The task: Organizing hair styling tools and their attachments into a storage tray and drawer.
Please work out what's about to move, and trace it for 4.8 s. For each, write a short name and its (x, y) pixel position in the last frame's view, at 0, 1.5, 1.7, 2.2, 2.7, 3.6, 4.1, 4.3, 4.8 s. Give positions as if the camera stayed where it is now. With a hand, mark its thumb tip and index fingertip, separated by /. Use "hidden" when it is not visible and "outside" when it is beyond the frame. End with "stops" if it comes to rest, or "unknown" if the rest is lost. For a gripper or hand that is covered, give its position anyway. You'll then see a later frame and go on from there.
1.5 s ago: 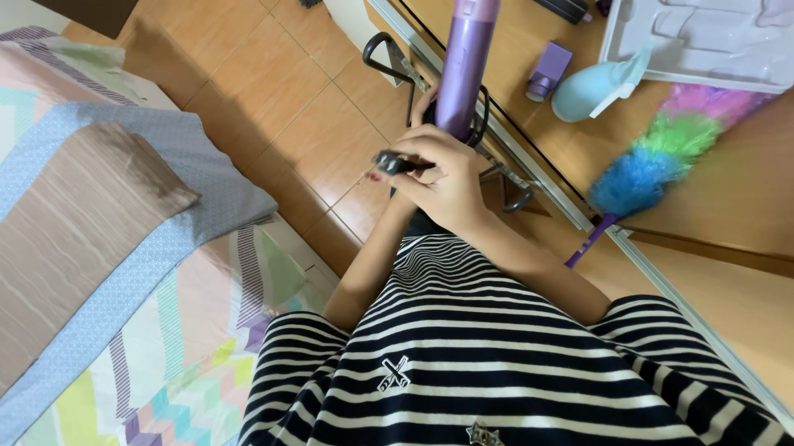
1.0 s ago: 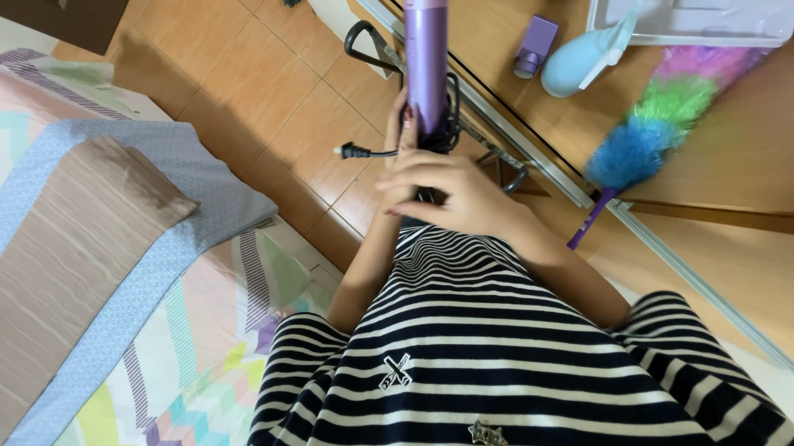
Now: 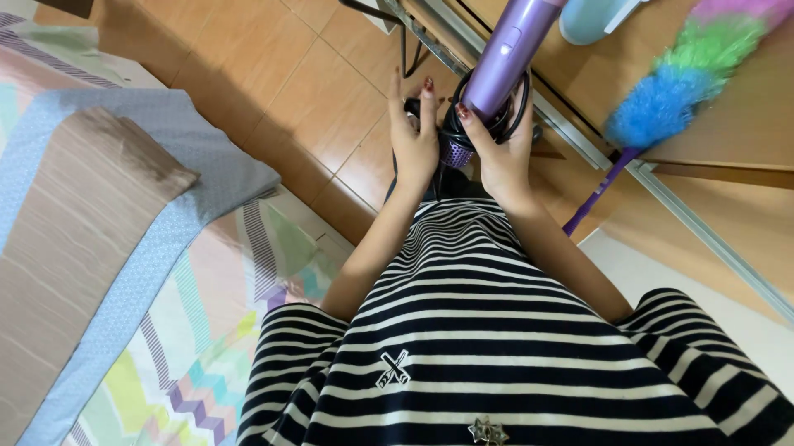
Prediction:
purple hair styler with black cord: (496, 74) outside (303, 0) (188, 29) (173, 53) (378, 92) (416, 109) (432, 110) (498, 126)
metal chair with mottled backrest: (434, 59) (411, 69) (401, 71) (312, 95) (296, 118) (291, 96) stops
wooden drawer with pale front: (546, 114) (546, 114) (546, 114) (546, 114) (546, 114) (481, 59) (444, 72) (448, 60) (448, 60)
left hand: (428, 93)/(402, 72) (326, 3)/outside (321, 5)/outside (213, 31)/(217, 26) (198, 47)/(195, 46) (406, 101)/(400, 89) (438, 117)/(433, 108) (453, 115)/(447, 109) (508, 126)/(467, 115)
right hand: (463, 113)/(505, 66) (513, 132)/(502, 130) (500, 139)/(489, 140) (405, 163)/(391, 167) (383, 189)/(374, 194) (503, 124)/(508, 109) (456, 176)/(461, 161) (456, 175)/(458, 165) (494, 139)/(500, 136)

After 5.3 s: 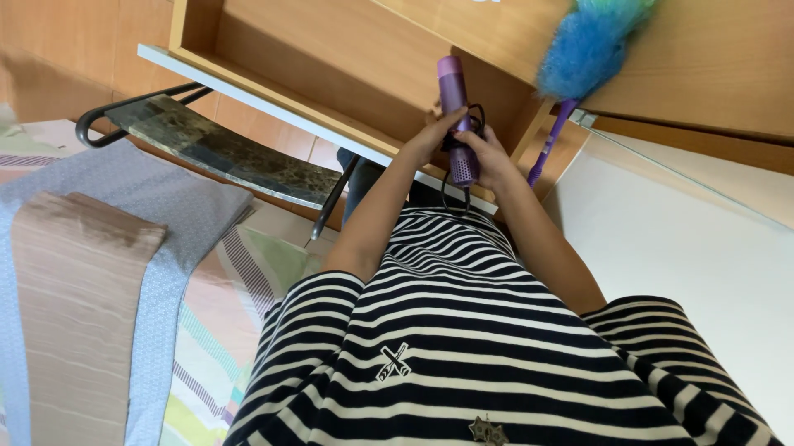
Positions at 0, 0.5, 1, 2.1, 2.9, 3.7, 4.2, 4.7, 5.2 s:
purple hair styler with black cord: (457, 120) (505, 90) (509, 93) (504, 96) (488, 100) stops
white molded storage tray: hidden hidden hidden hidden hidden hidden outside (282, 115) (301, 122)
left hand: (461, 107)/(448, 113) (454, 150)/(449, 125) (492, 86)/(501, 95) (495, 114)/(495, 111) (438, 147)/(429, 112) (448, 137)/(451, 108) (304, 126)/(315, 96) (137, 257)/(175, 165) (281, 183)/(288, 162)
right hand: (457, 135)/(468, 123) (485, 95)/(529, 83) (489, 98)/(531, 92) (484, 126)/(474, 131) outside unknown

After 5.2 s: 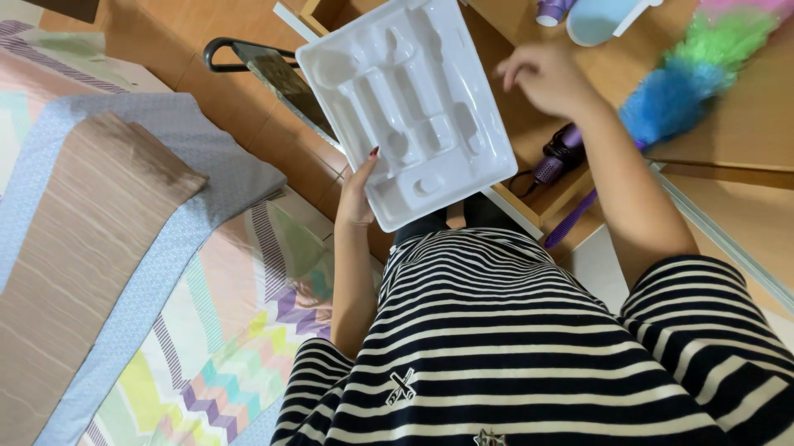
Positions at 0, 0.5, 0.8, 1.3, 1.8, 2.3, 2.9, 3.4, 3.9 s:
white molded storage tray: (407, 111) (404, 116) (382, 114) (388, 98) (429, 98) (437, 117) (455, 132) (445, 135) (425, 141)
purple dryer nozzle attachment: (552, 10) outside (529, 11) (512, 93) (468, 129) (492, 95) (406, 71) (383, 85) (346, 108)
left hand: (372, 159)/(377, 145) (371, 159)/(373, 148) (355, 158)/(359, 146) (365, 143)/(365, 132) (378, 127)/(392, 115) (367, 140)/(391, 129) (375, 159)/(394, 146) (373, 172)/(391, 157) (360, 188)/(372, 163)
right hand: (520, 77)/(509, 80) (538, 15)/outside (525, 25)/outside (508, 117)/(534, 68) (472, 162)/(480, 101) (481, 135)/(496, 81) (433, 100)/(413, 61) (410, 117)/(388, 86) (372, 137)/(354, 118)

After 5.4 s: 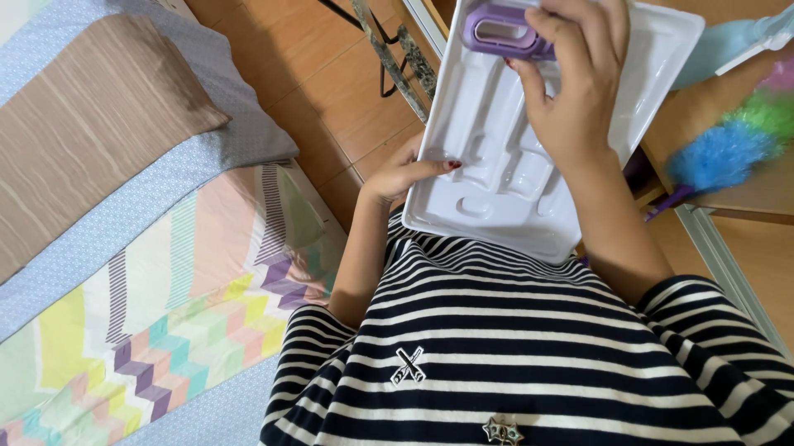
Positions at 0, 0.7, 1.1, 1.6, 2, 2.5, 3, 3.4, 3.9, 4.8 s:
white molded storage tray: (540, 124) (520, 125) (519, 128) (523, 130) (523, 129) (543, 132) (537, 103) (529, 99) (512, 96) (537, 90)
purple dryer nozzle attachment: (509, 33) (528, 33) (487, 41) (501, 32) (497, 37) (531, 45) (497, 14) (483, 16) (464, 16) (498, 1)
black and pink curling barrel: hidden hidden hidden hidden hidden hidden outside outside (637, 0) (562, 63)
left hand: (450, 168)/(461, 136) (445, 165)/(453, 146) (444, 168)/(454, 147) (445, 170)/(454, 139) (446, 170)/(456, 147) (469, 162)/(479, 147) (466, 145)/(468, 130) (465, 145)/(465, 132) (450, 147)/(451, 128) (460, 144)/(466, 123)
right hand: (513, 65)/(531, 24) (547, 39)/(565, 9) outside/(534, 16) (542, 19)/(565, 24) (548, 24)/outside (613, 15)/(617, 14) outside outside unknown

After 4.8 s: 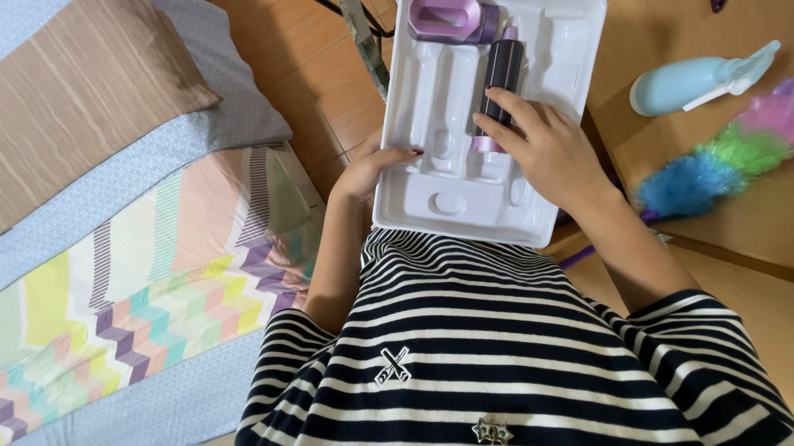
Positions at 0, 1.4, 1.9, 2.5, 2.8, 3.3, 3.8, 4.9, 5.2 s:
white molded storage tray: (486, 109) (501, 109) (501, 107) (503, 111) (493, 106) (506, 93) (522, 92) (523, 86) (494, 71)
purple dryer nozzle attachment: (452, 19) (463, 21) (459, 21) (467, 26) (471, 19) (477, 10) (494, 4) outside (431, 4)
black and pink curling barrel: (499, 90) (457, 109) (454, 107) (459, 105) (457, 102) (471, 98) (485, 92) (481, 92) (453, 90)
left hand: (409, 155)/(419, 134) (393, 121)/(427, 118) (395, 125)/(426, 122) (401, 124)/(432, 122) (403, 124)/(428, 121) (429, 117)/(439, 113) (439, 103)/(451, 108) (422, 115)/(444, 113) (405, 115)/(431, 107)
right hand: (517, 137)/(480, 115) (468, 158)/(439, 134) (464, 182)/(435, 137) (448, 181)/(445, 122) (506, 135)/(502, 80) (665, 12)/(662, 0) unknown

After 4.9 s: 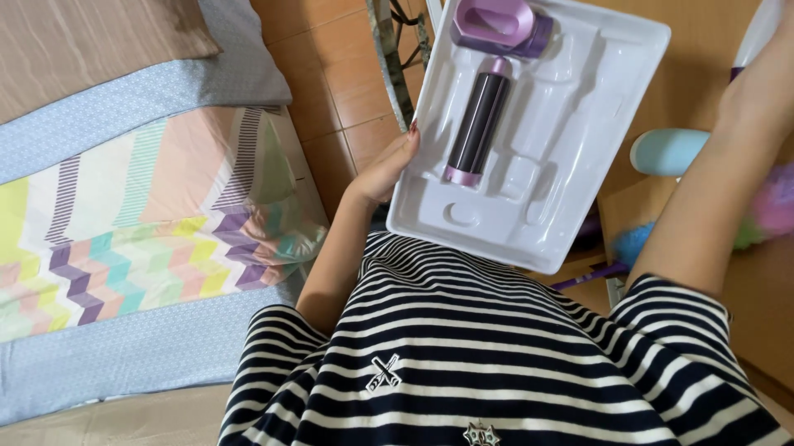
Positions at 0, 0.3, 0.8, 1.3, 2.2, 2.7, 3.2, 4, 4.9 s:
white molded storage tray: (521, 126) (495, 106) (495, 124) (492, 133) (496, 150) (499, 155) (504, 149) (525, 174) (522, 166)
purple dryer nozzle attachment: (501, 26) (446, 24) (442, 37) (450, 47) hidden hidden hidden (514, 89) (496, 79)
black and pink curling barrel: (479, 123) (451, 115) (455, 106) (457, 110) (456, 131) (460, 139) (468, 133) (482, 167) (480, 151)
black and pink curling barrel: hidden (471, 108) (407, 128) (394, 137) (423, 127) (428, 129) (433, 125) (454, 149) (446, 140)
left hand: (414, 134)/(439, 132) (396, 131)/(427, 124) (393, 144)/(423, 132) (394, 153)/(418, 141) (397, 147)/(428, 144) (411, 150)/(434, 150) (417, 149)/(438, 145) (442, 187)/(457, 167) (442, 200)/(451, 159)
right hand: (773, 9)/outside (465, 167)/(501, 127) (386, 196)/(412, 161) (382, 180)/(394, 134) (426, 171)/(435, 132) (454, 164)/(441, 134) (514, 152)/(508, 121) (497, 131)/(546, 99) (442, 167)/(464, 131)

